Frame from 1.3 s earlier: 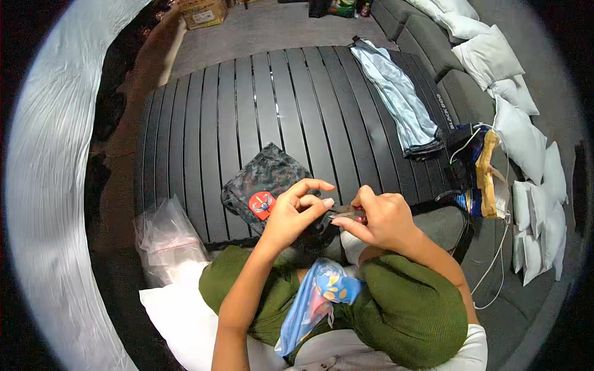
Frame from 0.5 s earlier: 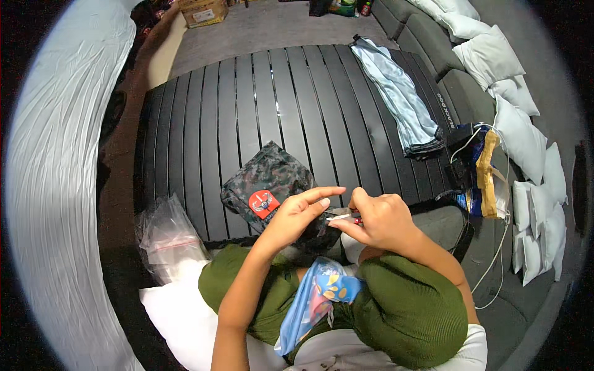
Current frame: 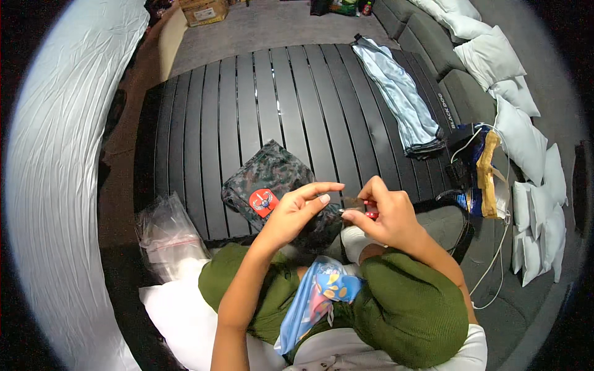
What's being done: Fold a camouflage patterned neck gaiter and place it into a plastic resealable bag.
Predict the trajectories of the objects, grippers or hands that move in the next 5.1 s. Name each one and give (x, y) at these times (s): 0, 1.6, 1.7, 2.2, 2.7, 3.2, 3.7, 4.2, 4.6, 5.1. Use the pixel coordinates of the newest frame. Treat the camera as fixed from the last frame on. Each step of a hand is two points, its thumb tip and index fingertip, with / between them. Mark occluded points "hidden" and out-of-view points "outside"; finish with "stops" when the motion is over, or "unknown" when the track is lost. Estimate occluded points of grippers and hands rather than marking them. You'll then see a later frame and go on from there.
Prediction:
red thread snips: (365, 208) (359, 203) (360, 199) (358, 189) (359, 196) (362, 210) stops
left hand: (329, 199)/(341, 186) (333, 209)/(339, 195) (330, 210)/(335, 194) (319, 206)/(315, 176) (326, 209)/(318, 169) (328, 216)/(315, 163) stops
right hand: (346, 215)/(366, 200) (347, 212)/(350, 219) (347, 208)/(348, 212) (357, 190)/(347, 184) (356, 208)/(351, 175) (348, 222)/(364, 206) (345, 226)/(366, 209) stops

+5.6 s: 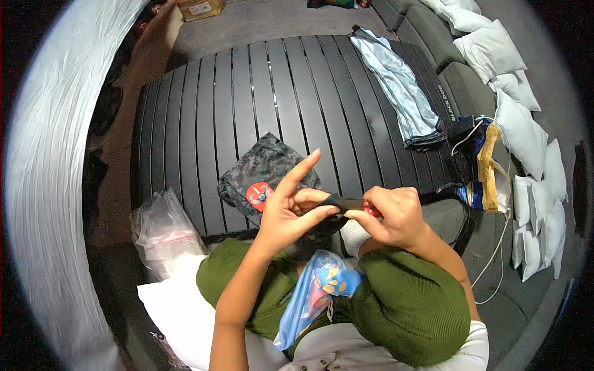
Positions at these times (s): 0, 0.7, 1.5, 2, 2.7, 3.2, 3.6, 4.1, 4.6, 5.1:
camouflage neck gaiter: (271, 178) (271, 179) (261, 175) (331, 145) (318, 2) (305, 159) (308, 158) (303, 159) (305, 140) (350, 131)
red thread snips: (363, 208) (361, 208) (371, 168) (347, 200) (439, 167) hidden hidden hidden (444, 97) (428, 67)
left hand: (329, 213)/(312, 153) (326, 213)/(311, 155) (317, 196)/(302, 153) (376, 5)/outside unknown
right hand: (348, 218)/(370, 205) (344, 221)/(366, 205) (358, 180)/(369, 182) (324, 209)/(325, 179) (399, 181)/(405, 163) (409, 120)/(408, 125) (383, 148)/(392, 155) (381, 162)/(396, 159) (415, 88)/(429, 96) (403, 70)/(409, 78)

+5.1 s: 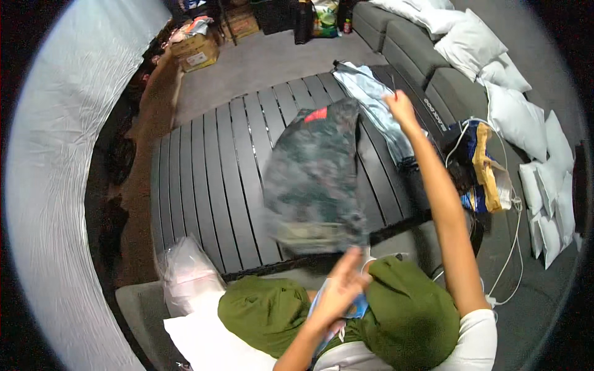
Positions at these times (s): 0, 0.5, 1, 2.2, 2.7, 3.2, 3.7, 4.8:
camouflage neck gaiter: (316, 181) (353, 175) (353, 175) (313, 205) (318, 206) (318, 192) (302, 194) (271, 198)
red thread snips: (395, 93) (408, 177) (425, 174) (423, 179) stops
left hand: (356, 274)/(349, 250) (329, 191)/(328, 176) (303, 207)/(291, 189) (235, 210)/(230, 219) (236, 200)/(235, 209) (185, 202)/(186, 213) (172, 210)/(177, 205) (162, 205)/(169, 205)
right hand: (382, 98)/(390, 104) (404, 180)/(410, 173) (421, 182)/(427, 173) (376, 169)/(387, 173) (386, 169)/(390, 177) (419, 139)/(412, 140) (429, 131)/(419, 128) (416, 137)/(415, 136)

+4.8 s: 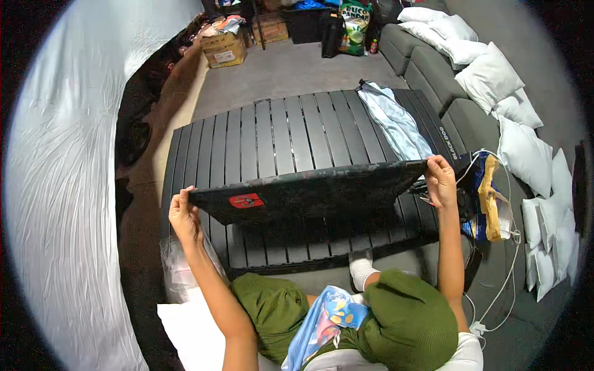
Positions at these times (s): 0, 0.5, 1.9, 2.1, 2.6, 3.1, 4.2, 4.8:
camouflage neck gaiter: (309, 193) (301, 147) (299, 132) (295, 122) (300, 151) (303, 115) (322, 198) (318, 190)
left hand: (181, 189)/(188, 191) (190, 155)/(185, 153) (201, 128)/(201, 125) (197, 125)/(197, 122) (201, 146)/(202, 144) (203, 136)/(202, 133) (233, 198)/(235, 199) (235, 187)/(232, 186)
right hand: (430, 161)/(429, 160) (417, 128)/(412, 121) (392, 97)/(390, 96) (391, 91)/(389, 90) (386, 104)/(384, 103) (397, 107)/(394, 105) (396, 170)/(394, 170) (391, 155)/(391, 150)

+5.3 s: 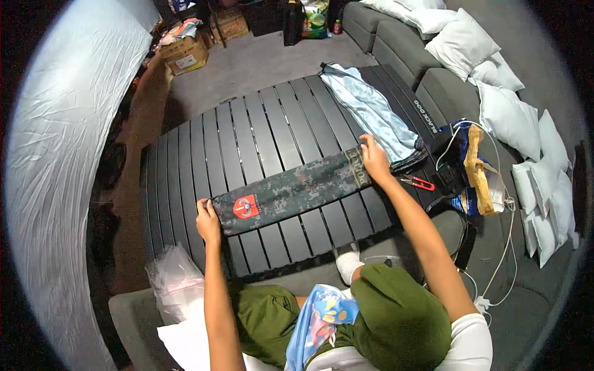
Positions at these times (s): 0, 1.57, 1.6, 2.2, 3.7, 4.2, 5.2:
camouflage neck gaiter: (291, 192) (288, 194) (286, 194) (333, 147) (294, 205) (291, 208) (269, 212)
left hand: (209, 200)/(206, 200) (324, 190)/(322, 184) (324, 186)/(324, 181) (313, 136)/(328, 133) (226, 225)/(216, 235) (218, 213)/(217, 223) (272, 205)/(289, 200)
right hand: (364, 144)/(363, 136) (351, 174)/(361, 172) (349, 175)/(358, 172) (375, 179)/(322, 193) (379, 180)/(374, 179) (373, 171)/(372, 175) (323, 195)/(326, 188)

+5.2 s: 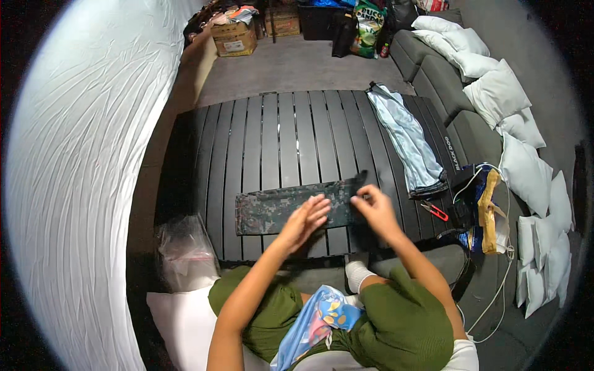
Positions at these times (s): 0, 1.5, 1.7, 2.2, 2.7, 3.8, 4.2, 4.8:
camouflage neck gaiter: (299, 205) (283, 209) (286, 209) (281, 210) (289, 208) (318, 218) (313, 210) (313, 208)
left hand: (306, 198)/(321, 198) (245, 209)/(240, 211) (251, 210)/(243, 216) (254, 203)/(235, 194) (267, 195)/(255, 182) (307, 257)/(319, 245) (300, 203)/(300, 206) (279, 197)/(277, 194)
right hand: (354, 201)/(357, 195) (333, 246)/(330, 231) (332, 247)/(329, 232) (320, 232)/(317, 214) (319, 235)/(319, 212) (346, 257)/(335, 240) (333, 202)/(331, 209) (331, 198)/(337, 195)

